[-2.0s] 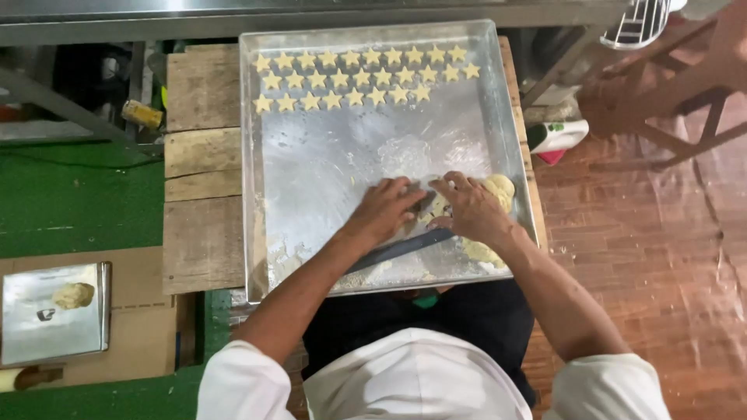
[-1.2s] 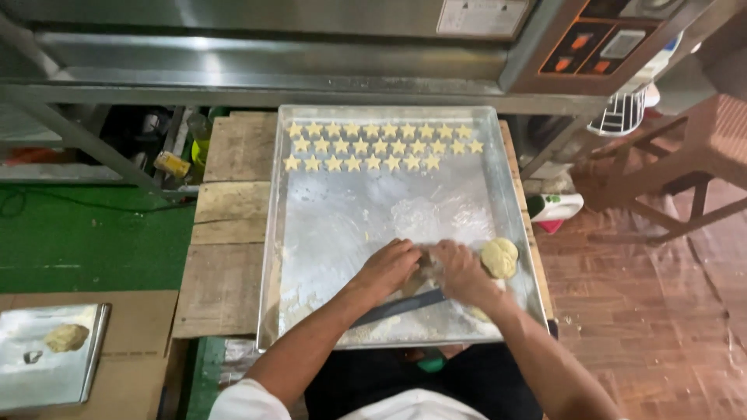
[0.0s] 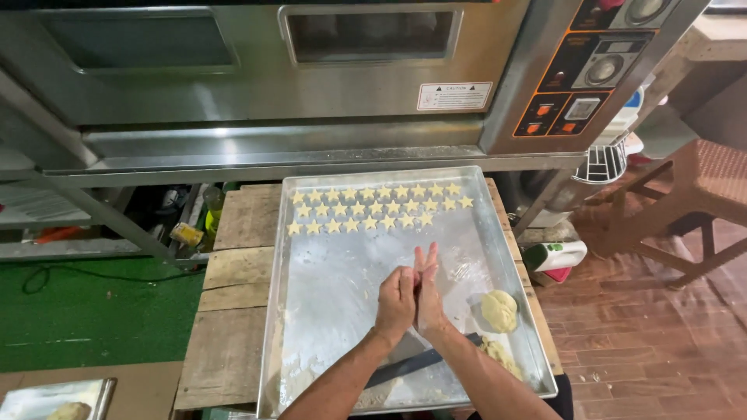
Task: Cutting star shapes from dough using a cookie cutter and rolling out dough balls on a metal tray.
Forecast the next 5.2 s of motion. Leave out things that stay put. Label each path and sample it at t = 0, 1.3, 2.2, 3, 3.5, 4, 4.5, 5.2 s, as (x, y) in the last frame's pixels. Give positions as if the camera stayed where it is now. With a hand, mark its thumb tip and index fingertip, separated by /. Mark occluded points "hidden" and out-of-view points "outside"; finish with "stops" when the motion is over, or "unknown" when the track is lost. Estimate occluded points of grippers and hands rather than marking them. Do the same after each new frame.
small pale dough lump: (417, 283) (399, 279) hidden hidden (490, 346) (493, 343) (496, 340) (442, 295)
left hand: (406, 270)/(418, 285) (395, 271)/(399, 259) (479, 355)/(485, 341) (490, 359)/(489, 366) (485, 356)/(489, 359) (489, 360)/(486, 362) (494, 338)/(489, 324) (439, 290)/(443, 259)
right hand: (438, 265)/(439, 244) (500, 338)/(492, 330) (507, 347)/(498, 332) (505, 365)/(503, 349) (514, 367)/(509, 348) (514, 363)/(513, 352) (530, 327)/(525, 317) (452, 260)/(437, 264)

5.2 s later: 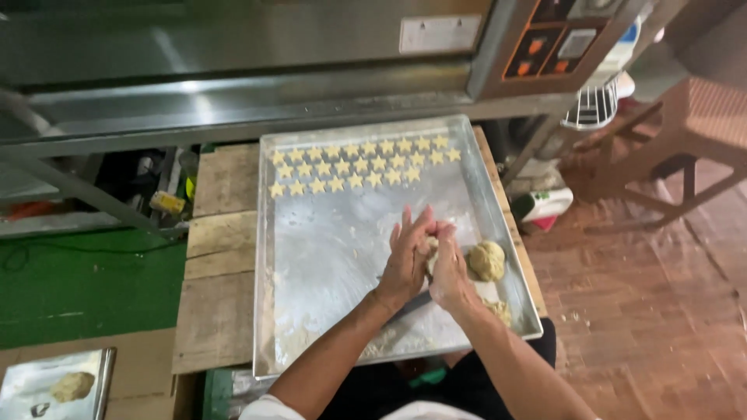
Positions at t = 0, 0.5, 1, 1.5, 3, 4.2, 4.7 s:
small pale dough lump: (430, 251) (410, 242) (419, 236) (408, 245) (396, 234) (410, 232) (403, 222)
left hand: (426, 247)/(430, 215) (399, 229)/(400, 247) (417, 243)/(408, 221) (391, 228)/(394, 247) (383, 224)/(394, 225) (407, 237)/(407, 235) (399, 229)/(402, 236)
right hand: (439, 215)/(424, 220) (429, 219)/(421, 225) (448, 214)/(425, 223) (436, 218)/(422, 220) (400, 237)/(398, 215) (426, 219)/(417, 237) (397, 239)/(412, 206)

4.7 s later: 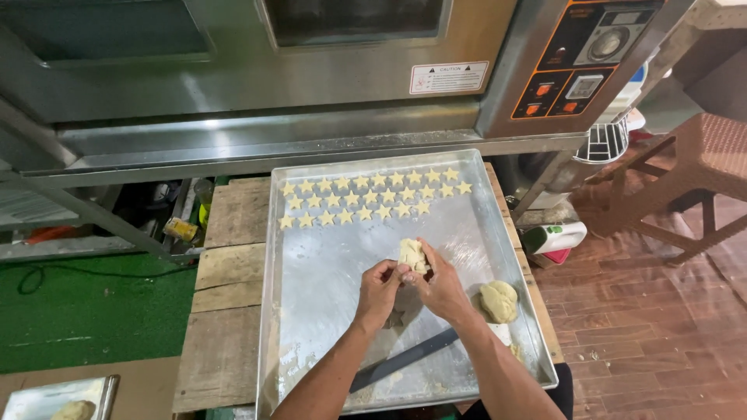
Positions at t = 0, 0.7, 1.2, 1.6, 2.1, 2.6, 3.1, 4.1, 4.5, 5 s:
small pale dough lump: (412, 257) (403, 266) (401, 271) (402, 268) (402, 264) (405, 267) (403, 268) (401, 264) (398, 263) (391, 285)
left hand: (407, 264)/(411, 271) (385, 259)/(398, 276) (383, 253)/(401, 277) (384, 255)/(394, 251) (385, 253)/(395, 250) (387, 256)/(400, 259) (385, 257)/(395, 259) (377, 248)/(389, 244) (391, 252)/(393, 253) (376, 249)/(399, 274)
right hand: (406, 274)/(421, 241) (405, 273)/(412, 277) (398, 287)/(405, 263) (411, 253)/(409, 259) (399, 277)/(409, 252) (420, 257)/(414, 255) (406, 271)/(406, 258) (416, 257)/(409, 258) (393, 282)/(409, 247) (390, 298)/(394, 270)

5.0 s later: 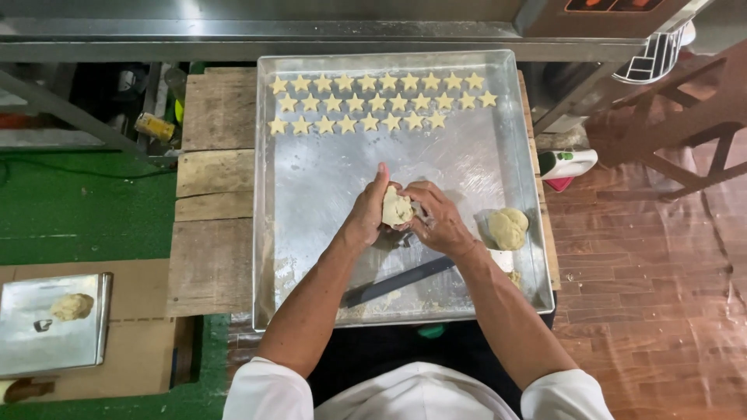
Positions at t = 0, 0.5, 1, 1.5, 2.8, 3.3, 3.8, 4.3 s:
small pale dough lump: (397, 208) (407, 189) (409, 190) (409, 198) (409, 200) (405, 191) (419, 179) (420, 181)
left hand: (384, 167)/(405, 196) (386, 171)/(408, 176) (392, 179)/(404, 188) (390, 179)/(420, 198) (394, 169)/(411, 181) (385, 174)/(398, 178) (422, 192)/(402, 166) (405, 176)/(415, 180)
right hand: (397, 222)/(402, 192) (420, 186)/(407, 172) (413, 200)/(415, 182) (413, 198)/(412, 192) (409, 213)/(416, 188) (418, 195)/(415, 196) (426, 189)/(433, 170) (431, 181)/(436, 170)

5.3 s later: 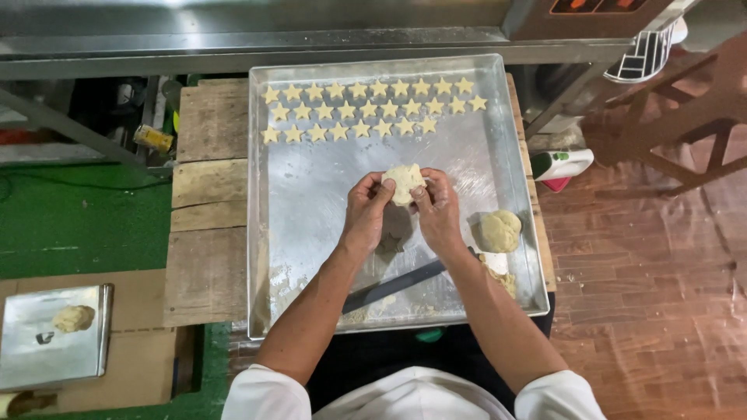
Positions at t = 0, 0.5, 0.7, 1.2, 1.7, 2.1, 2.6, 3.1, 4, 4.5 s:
left hand: (393, 178)/(397, 179) (394, 179)/(396, 173) (386, 175)/(398, 184) (382, 184)/(397, 167) (364, 172)/(381, 185) (388, 183)/(382, 160) (410, 191)/(408, 177) (384, 178)/(369, 155) (395, 190)/(393, 170) (398, 183)/(393, 166)
right hand: (417, 185)/(418, 174) (400, 200)/(414, 175) (398, 201)/(405, 196) (406, 204)/(419, 184) (395, 197)/(401, 175) (411, 195)/(423, 165) (419, 187)/(422, 172) (400, 192)/(412, 174) (406, 195)/(410, 188) (416, 184)/(415, 175)

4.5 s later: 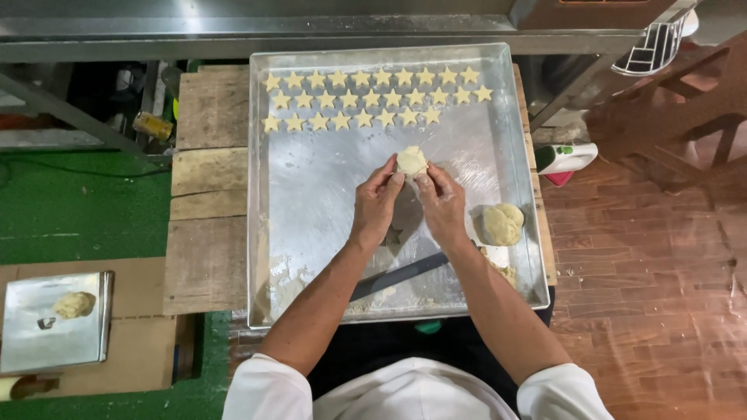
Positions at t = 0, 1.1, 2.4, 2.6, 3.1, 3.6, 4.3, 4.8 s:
small pale dough lump: (411, 162) (412, 176) (405, 185) (417, 173) (409, 173) (402, 173) (408, 181) (412, 187)
left hand: (403, 174)/(398, 157) (409, 190)/(406, 168) (401, 180)/(395, 176) (417, 184)/(411, 165) (403, 181)/(401, 174) (385, 169)/(389, 159) (405, 179)/(411, 181) (408, 185)/(404, 160)
right hand: (420, 176)/(420, 166) (422, 176)/(414, 192) (413, 187)/(408, 181) (430, 175)/(422, 173) (410, 185)/(416, 166) (409, 189)/(416, 172) (417, 185)/(420, 162) (415, 182)/(414, 177)

